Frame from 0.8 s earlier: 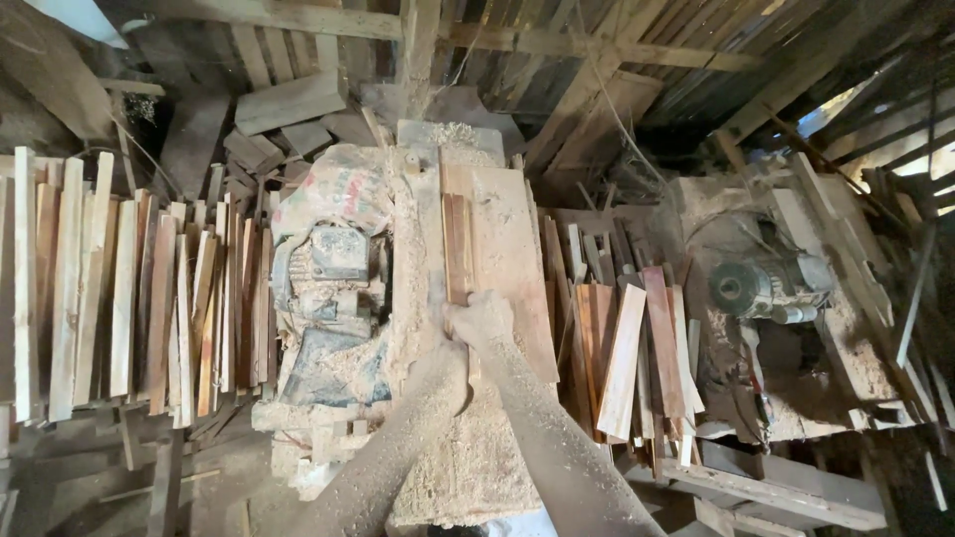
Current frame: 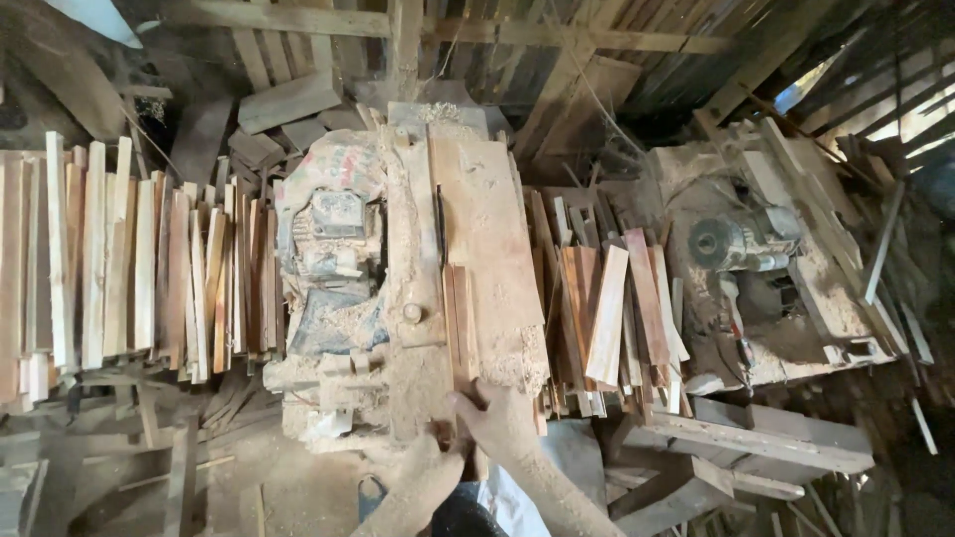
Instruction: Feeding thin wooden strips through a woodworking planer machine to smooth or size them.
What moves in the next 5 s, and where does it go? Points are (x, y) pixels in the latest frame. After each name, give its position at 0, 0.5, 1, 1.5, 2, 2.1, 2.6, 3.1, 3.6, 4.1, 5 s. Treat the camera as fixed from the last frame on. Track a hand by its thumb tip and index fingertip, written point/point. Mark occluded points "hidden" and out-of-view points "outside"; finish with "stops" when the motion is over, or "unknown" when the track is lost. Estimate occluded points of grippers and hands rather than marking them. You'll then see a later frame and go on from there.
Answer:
pale wooden plank with a brown side: (463, 346) (493, 313) (465, 355) (464, 345) (463, 336) (464, 334) (464, 312) (463, 298) (463, 280) (459, 255) (629, 304)
narrow pale wooden strip: hidden hidden hidden hidden hidden hidden hidden hidden (447, 278) (443, 252) (610, 299)
left hand: (459, 444)/(463, 431) (479, 386)/(450, 351) (471, 435)/(451, 406) (458, 457)/(458, 383) (457, 451)/(457, 373) (455, 444)/(457, 369) (455, 425)/(457, 345) (452, 398)/(456, 328) (450, 358)/(454, 320) (447, 351)/(450, 294) (611, 378)/(610, 332)
right hand: (455, 392)/(479, 412) (485, 333)/(486, 342) (443, 336)/(480, 303) (443, 326)/(487, 300) (440, 316)/(485, 296) (440, 313)/(483, 293) (446, 292)/(448, 294) (451, 286)/(460, 298) (455, 301)/(459, 310) (445, 274)/(452, 288) (611, 324)/(614, 325)

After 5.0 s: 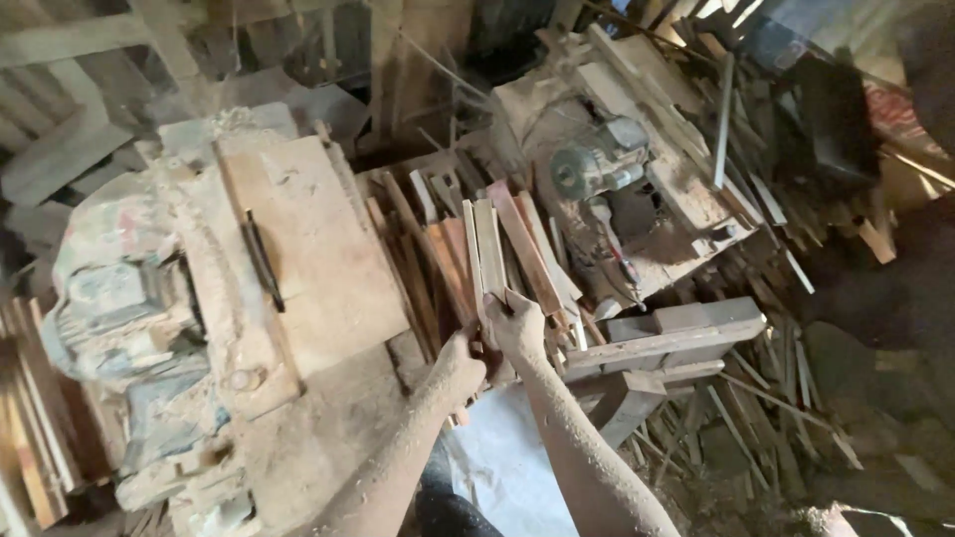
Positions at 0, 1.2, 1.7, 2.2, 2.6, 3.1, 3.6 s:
pale wooden plank with a brown side: (492, 276) (347, 329) (336, 403) (316, 370) (306, 349) (307, 325) (301, 303)
narrow pale wooden strip: (475, 276) (498, 284) stops
left hand: (486, 367)/(478, 315) (307, 394)/(345, 411) (359, 485)/(353, 467) (362, 497)/(339, 417) (354, 476)/(330, 397) (358, 434)/(346, 384) (344, 390)/(334, 371)
right hand: (486, 300)/(493, 297) (379, 318)/(375, 370) (309, 384)/(337, 399) (293, 351)/(306, 368) (285, 335)/(302, 357) (293, 368)/(310, 374) (294, 342)/(303, 351)

